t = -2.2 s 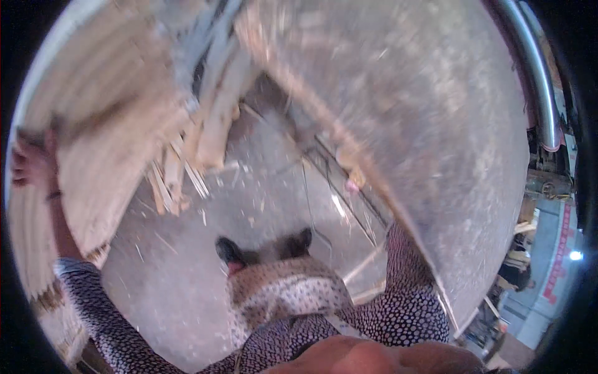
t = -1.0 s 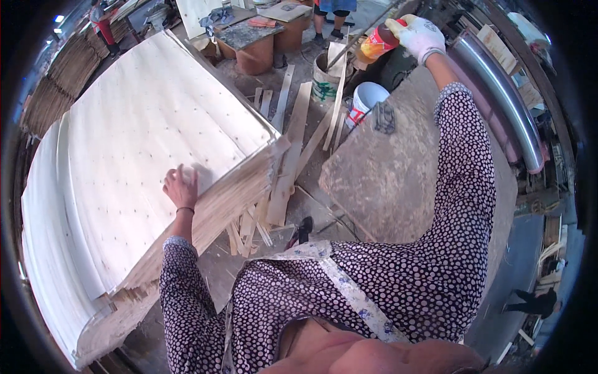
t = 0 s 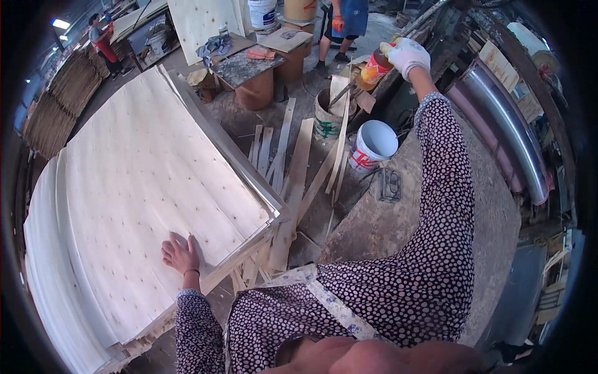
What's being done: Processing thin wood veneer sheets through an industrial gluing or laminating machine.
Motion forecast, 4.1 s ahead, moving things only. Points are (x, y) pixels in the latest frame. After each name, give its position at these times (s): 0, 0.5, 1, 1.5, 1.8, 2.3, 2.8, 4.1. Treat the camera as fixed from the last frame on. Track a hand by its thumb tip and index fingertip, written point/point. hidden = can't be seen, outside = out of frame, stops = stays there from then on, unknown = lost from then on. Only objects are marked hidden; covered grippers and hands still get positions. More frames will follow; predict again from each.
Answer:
plastic bottle with red and yellow label: (377, 67) (391, 75) (391, 77) (396, 73) (385, 73) (405, 70) (390, 80) (356, 270)
left hand: (190, 238)/(171, 233) (189, 234)/(170, 229) (189, 236)/(170, 230) (191, 229)/(173, 224) (189, 232)/(172, 227) (191, 222)/(173, 217) (191, 226)/(173, 221) (196, 233)/(180, 225)
right hand: (387, 43)/(399, 46) (399, 52)/(410, 57) (400, 54)/(411, 60) (399, 48)/(411, 51) (392, 48)/(405, 52) (406, 47)/(417, 52) (395, 54)/(407, 59) (377, 272)/(397, 261)

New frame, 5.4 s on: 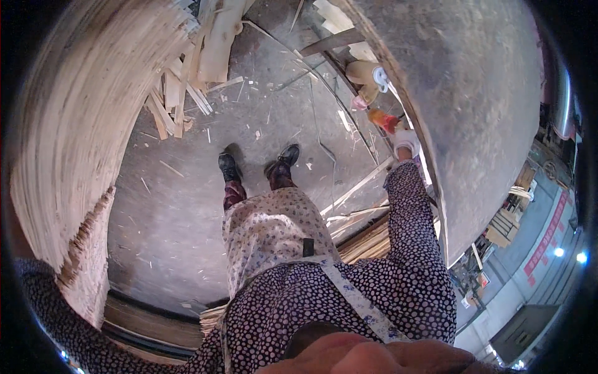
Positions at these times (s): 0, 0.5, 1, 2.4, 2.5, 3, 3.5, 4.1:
plastic bottle with red and yellow label: (385, 121) (382, 97) hidden hidden hidden hidden hidden hidden
right hand: (397, 123)/(404, 133) (395, 104)/(401, 112) (351, 173)/(354, 170) (341, 275)/(340, 273) (352, 280)/(352, 276) (478, 284)/(477, 276) (496, 249)/(504, 242) (447, 280)/(444, 273)

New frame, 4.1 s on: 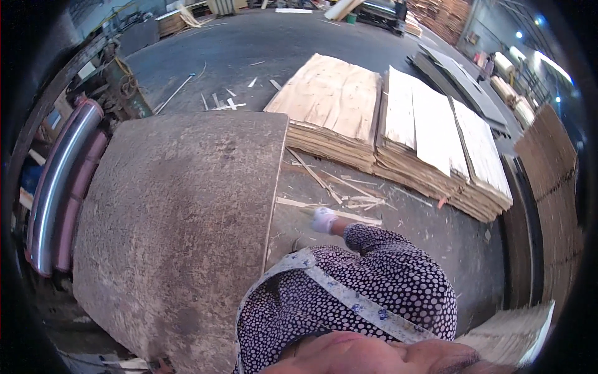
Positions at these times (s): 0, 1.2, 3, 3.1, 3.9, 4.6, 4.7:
left hand: (161, 339)/(150, 346) (164, 353)/(152, 360) (228, 228)/(225, 236) (230, 225)/(229, 233) (412, 187)/(407, 187) (381, 171)/(378, 168) (401, 170)/(397, 170)
right hand: (314, 224)/(312, 217) (339, 224)/(341, 223) (400, 278)/(398, 282) (403, 278)/(401, 283) (420, 292)/(411, 294) (488, 243)/(478, 244) (488, 239)/(478, 237)

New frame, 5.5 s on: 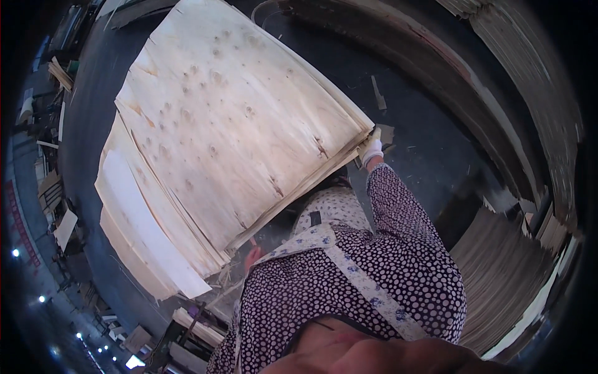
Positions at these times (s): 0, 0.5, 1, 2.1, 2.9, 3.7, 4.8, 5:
bundle of pale wood veneer sheets: (241, 123) (204, 136) (194, 139) (207, 128) (197, 165) (223, 168) (261, 180) (256, 182)
left hand: (258, 250)/(260, 249) (309, 193)/(273, 179) (232, 210)/(241, 191) (257, 153)/(240, 146) (214, 235)/(206, 227) (275, 219)/(278, 208) (305, 252)/(304, 243) (300, 249)/(300, 240)
right hand: (376, 127)/(363, 129) (286, 148)/(289, 167) (237, 196)/(253, 202) (332, 143)/(335, 133) (239, 163)/(249, 135) (227, 171)/(237, 131) (331, 152)/(320, 147) (398, 131)/(412, 127)

